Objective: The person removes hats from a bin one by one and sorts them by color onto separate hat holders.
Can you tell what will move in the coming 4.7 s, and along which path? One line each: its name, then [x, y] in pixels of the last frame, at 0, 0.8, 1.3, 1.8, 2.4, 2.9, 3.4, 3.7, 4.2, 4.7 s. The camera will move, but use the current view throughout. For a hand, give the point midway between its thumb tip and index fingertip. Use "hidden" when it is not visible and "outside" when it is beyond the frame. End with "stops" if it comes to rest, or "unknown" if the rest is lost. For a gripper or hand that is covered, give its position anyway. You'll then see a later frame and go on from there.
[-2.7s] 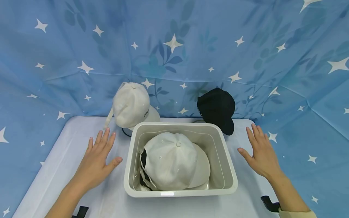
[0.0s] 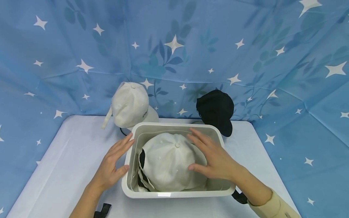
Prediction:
white baseball cap: [171, 161] [171, 161] [170, 161] [173, 161] [175, 159] [178, 156] [179, 148] [178, 140] [173, 128] [165, 110]
right hand: [191, 151] [186, 152] [188, 153] [192, 149] [194, 143] [199, 136] [199, 127] [200, 119] [194, 106] [187, 87]

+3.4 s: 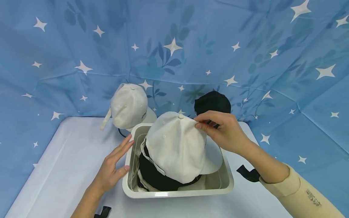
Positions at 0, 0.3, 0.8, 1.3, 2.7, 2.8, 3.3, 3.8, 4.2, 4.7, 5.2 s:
white baseball cap: [179, 147] [179, 140] [173, 128] [166, 110] [139, 88] [137, 89] [132, 96] [131, 102] [130, 104] stops
right hand: [199, 126] [199, 118] [193, 106] [187, 88] [155, 68] [153, 70] [145, 78] [144, 85] [143, 87] [143, 90] [146, 93]

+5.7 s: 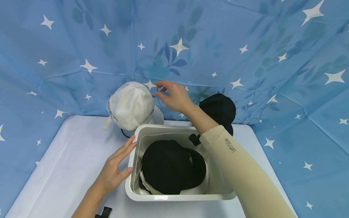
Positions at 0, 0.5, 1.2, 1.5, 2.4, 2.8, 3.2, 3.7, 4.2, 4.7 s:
right hand: [157, 89] [163, 88] [177, 92] [182, 96] [191, 122] [194, 132] [193, 142] [191, 148] [187, 154] [185, 156]

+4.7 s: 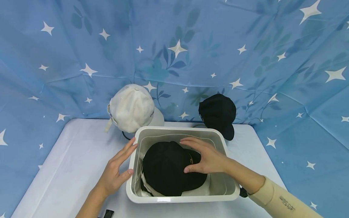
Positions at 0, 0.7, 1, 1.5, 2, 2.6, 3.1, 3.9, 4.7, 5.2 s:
black baseball cap: [173, 168] [173, 168] [171, 169] [171, 169] [171, 169] [171, 170] [172, 170] [176, 167] [182, 159] [184, 155]
right hand: [185, 157] [182, 161] [182, 159] [184, 158] [182, 160] [182, 160] [185, 158] [191, 154] [200, 146] [207, 141]

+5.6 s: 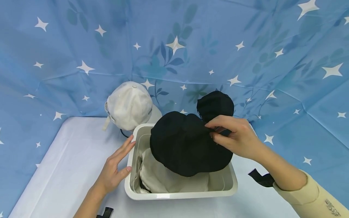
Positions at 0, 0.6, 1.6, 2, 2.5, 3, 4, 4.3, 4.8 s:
black baseball cap: [189, 144] [207, 127] [228, 97] [229, 95] [226, 99] [224, 103] [221, 107] [220, 108] [219, 110]
right hand: [214, 132] [236, 114] [256, 84] [256, 80] [251, 87] [247, 91] [243, 98] [242, 100] [239, 103]

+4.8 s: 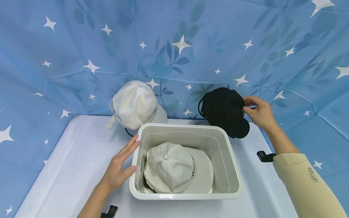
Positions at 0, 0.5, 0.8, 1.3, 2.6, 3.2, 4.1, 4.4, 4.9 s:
right hand: [246, 103] [245, 105] [247, 104] [250, 100] [238, 109] [226, 122] [203, 141] [197, 144] [191, 150]

